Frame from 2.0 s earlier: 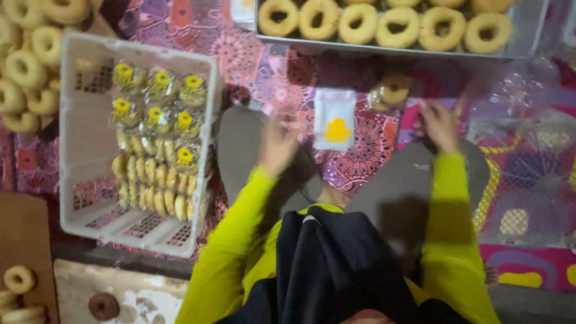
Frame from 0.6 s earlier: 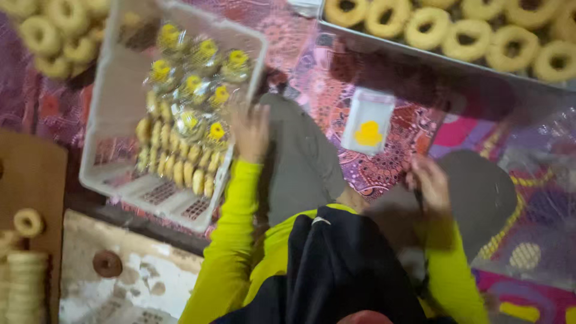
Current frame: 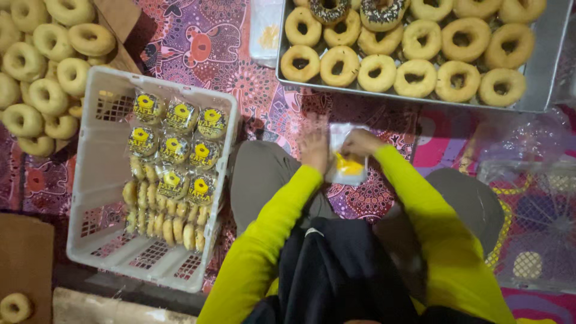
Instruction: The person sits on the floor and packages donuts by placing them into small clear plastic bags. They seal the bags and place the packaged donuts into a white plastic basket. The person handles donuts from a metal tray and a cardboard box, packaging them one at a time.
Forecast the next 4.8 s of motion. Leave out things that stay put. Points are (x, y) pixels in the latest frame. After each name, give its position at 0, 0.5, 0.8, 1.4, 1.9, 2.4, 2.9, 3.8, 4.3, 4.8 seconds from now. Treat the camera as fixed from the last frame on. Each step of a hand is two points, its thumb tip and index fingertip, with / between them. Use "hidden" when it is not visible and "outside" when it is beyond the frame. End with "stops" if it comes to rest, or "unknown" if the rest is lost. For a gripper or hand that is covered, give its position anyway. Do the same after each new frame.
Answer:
chocolate sprinkle donut: (383, 11) outside (351, 147) (367, 176) (375, 260) (334, 221) (296, 185) (401, 133) stops
chocolate sprinkle donut: (329, 8) (329, 8) (329, 8) (329, 8) (329, 8) (329, 8) (329, 8) (329, 8) (329, 8) (335, 72)
clear plastic bag with yellow logo: (347, 155) (303, 106) (326, 123) (368, 177) (387, 250) (339, 218) (296, 189) (401, 133) stops
clear plastic bag with yellow logo: hidden hidden hidden hidden (365, 187) (365, 187) (365, 187) (350, 155) (263, 115) (279, 115)
left hand: (340, 151)/(323, 119) (276, 100)/(298, 90) (298, 117)/(311, 103) (374, 185)/(361, 151) (390, 250)/(401, 233) (374, 285)/(384, 282) (273, 204)/(275, 200) (339, 168)/(338, 124) (251, 106)/(265, 92) (249, 108)/(274, 96)
right hand: (338, 152)/(336, 150) (377, 24)/outside (353, 171)/(428, 119) (391, 187)/(391, 177) (444, 265)/(452, 261) (393, 266)/(384, 229) (318, 195)/(316, 194) (340, 143)/(345, 140) (327, 55)/(355, 14) (333, 49)/(343, 19)

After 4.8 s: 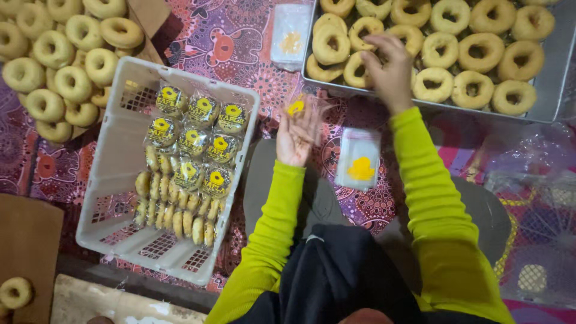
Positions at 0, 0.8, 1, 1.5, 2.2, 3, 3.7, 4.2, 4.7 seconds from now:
chocolate sprinkle donut: (364, 74) (365, 160) (381, 167) (417, 270) (303, 181) (416, 145) stops
chocolate sprinkle donut: hidden hidden hidden hidden hidden hidden hidden (362, 135) (369, 157)
clear plastic bag with yellow logo: (304, 115) (359, 140) (380, 167) (416, 258) (304, 184) (419, 148) stops
clear plastic bag with yellow logo: hidden hidden hidden (366, 166) (366, 166) (364, 165) (301, 135) (309, 117) (373, 164)
left hand: (277, 108)/(300, 99) (364, 139)/(371, 123) (384, 162)/(392, 148) (399, 236)/(404, 227) (287, 201)/(286, 197) (357, 179)/(359, 140) (296, 127)/(308, 120) (302, 108)/(318, 102) (375, 162)/(388, 155)
right hand: (357, 60)/(368, 36) (384, 174)/(379, 146) (393, 197)/(425, 169) (429, 238)/(435, 228) (326, 195)/(325, 192) (368, 153)/(369, 145) (348, 134)/(343, 119) (383, 120)/(373, 110) (389, 192)/(411, 158)

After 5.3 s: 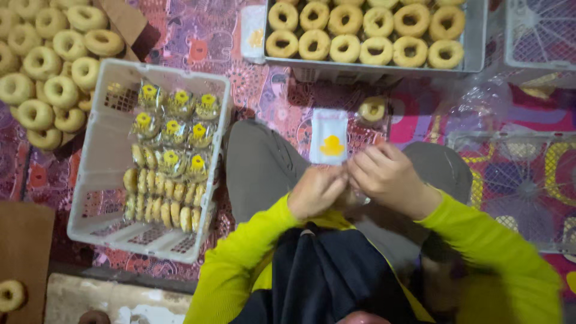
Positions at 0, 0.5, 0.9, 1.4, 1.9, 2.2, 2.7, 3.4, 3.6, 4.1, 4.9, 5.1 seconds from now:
chocolate sprinkle donut: (323, 150) (322, 182) (328, 191) (318, 205) (265, 190) (373, 117) stops
chocolate sprinkle donut: hidden hidden hidden hidden hidden hidden hidden hidden (349, 123) (336, 137) (330, 196) (329, 212)
clear plastic bag with yellow logo: (351, 184) (326, 170) (330, 183) (318, 198) (265, 189) (373, 117) (375, 120) stops
clear plastic bag with yellow logo: hidden hidden hidden (331, 143) (331, 143) (331, 143) (331, 152) (277, 128) (292, 106) (338, 139) (332, 192) (330, 206)
left hand: (341, 174)/(347, 170) (321, 151)/(327, 149) (321, 161)/(323, 156) (298, 163)/(321, 157) (264, 197)/(261, 193) (326, 162)/(315, 140) (323, 160)/(317, 125) (262, 116)/(279, 109) (276, 100)/(289, 94) (346, 145)/(348, 135) (354, 211)/(360, 209) (314, 175)/(328, 171)
right hand: (363, 169)/(365, 162) (357, 158)/(357, 137) (358, 146)/(365, 140) (314, 187)/(312, 183) (283, 189)/(285, 183) (372, 124)/(375, 122) (324, 144)/(325, 141) outside (361, 109)/(349, 101) (352, 155)/(372, 131) (372, 205)/(363, 176) (330, 199)/(326, 196)

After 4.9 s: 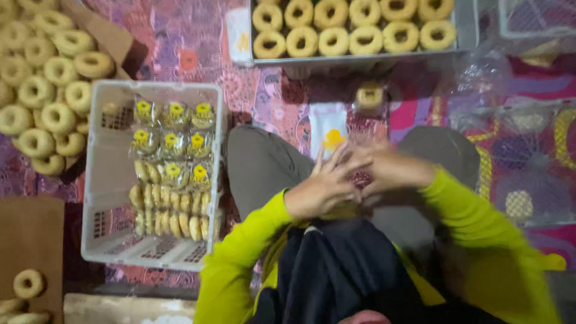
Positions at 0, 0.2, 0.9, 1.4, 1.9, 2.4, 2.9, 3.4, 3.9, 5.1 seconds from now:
chocolate sprinkle donut: (368, 96) (368, 96) (368, 96) (368, 96) (368, 96) (378, 90) (347, 157) (186, 211) (202, 196) (202, 196)
chocolate sprinkle donut: (369, 97) (369, 97) (369, 97) (323, 167) hidden hidden hidden hidden hidden hidden
chocolate sprinkle donut: (325, 175) (325, 191) (339, 124) (308, 173) (145, 175) (158, 167) stops
clear plastic bag with yellow logo: (326, 171) (325, 185) (339, 125) (307, 173) (146, 175) hidden hidden hidden hidden hidden
clear plastic bag with yellow logo: hidden hidden hidden hidden hidden hidden hidden (323, 125) (323, 125) (277, 77)
left hand: (347, 189)/(353, 186) (305, 155)/(320, 151) (325, 136)/(322, 127) (309, 183)/(305, 137) (130, 176)/(132, 193) (313, 105)/(302, 94) (337, 167)/(337, 125) (177, 212)/(175, 211) (216, 169)/(190, 173) (258, 70)/(274, 58)
right hand: (367, 181)/(357, 153) (324, 179)/(320, 176) (349, 126)/(354, 116) (327, 160)/(313, 164) (315, 166)/(306, 167) (390, 86)/(397, 82) (356, 144)/(336, 149) (304, 185)/(290, 181) (374, 162)/(367, 154) outside

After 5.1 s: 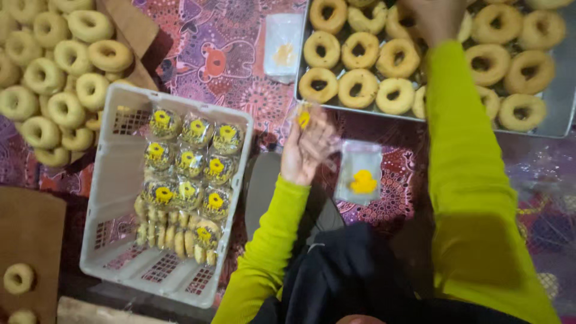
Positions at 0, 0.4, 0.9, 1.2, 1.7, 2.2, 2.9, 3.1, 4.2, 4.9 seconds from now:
chocolate sprinkle donut: hidden (395, 202) (391, 226) (431, 316) outside (322, 267) (416, 168) (423, 176) stops
chocolate sprinkle donut: hidden hidden hidden hidden hidden hidden hidden hidden (358, 178) (394, 220)
clear plastic bag with yellow logo: (311, 129) (364, 165) (378, 196) (399, 245) (370, 299) (320, 231) (411, 161) (418, 160) hidden hidden
clear plastic bag with yellow logo: hidden hidden hidden hidden (366, 195) (366, 195) (366, 195) (371, 188) (334, 164) (406, 247)
left hand: (292, 122)/(312, 108) (351, 162)/(362, 150) (373, 201)/(382, 189) (379, 233)/(385, 216) (391, 308)/(397, 300) (296, 234)/(300, 234) (353, 207)/(348, 166) (354, 199)/(351, 158) (303, 146)/(319, 133) (398, 232)/(374, 192)
right hand: (402, 12)/outside (386, 208)/(460, 173) (411, 255)/(458, 251) (410, 251)/(412, 237) (418, 280)/(410, 259) (345, 228)/(339, 223) (398, 165)/(405, 156) (353, 170)/(355, 165) (362, 201)/(429, 163) (417, 230)/(415, 219)

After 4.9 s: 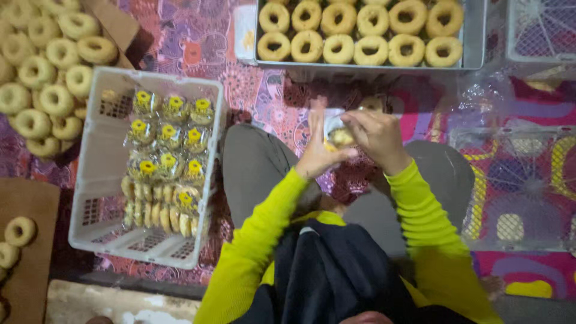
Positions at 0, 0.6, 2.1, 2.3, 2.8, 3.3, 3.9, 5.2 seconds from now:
chocolate sprinkle donut: (340, 137) hidden (371, 114) stops
chocolate sprinkle donut: (407, 50) (407, 50) (407, 50) (407, 50) (407, 50) (407, 51) (343, 143) (297, 191)
clear plastic bag with yellow logo: (337, 133) hidden (371, 114) stops
clear plastic bag with yellow logo: hidden (325, 146) (325, 146) (323, 141) (324, 141) (327, 102) (337, 120) (300, 193)
left hand: (339, 137)/(316, 109) (332, 193)/(337, 190) (314, 142)/(307, 126) (316, 139)/(305, 121) (314, 142)/(300, 108) (311, 86)/(334, 84) (345, 127)/(342, 106) (274, 163)/(280, 165)
right hand: (348, 124)/(347, 118) (361, 174)/(354, 135) (337, 137)/(338, 137) (337, 128)/(340, 124) (317, 130)/(318, 121) (410, 66)/(408, 58) (362, 148)/(355, 131) (314, 157)/(302, 163)

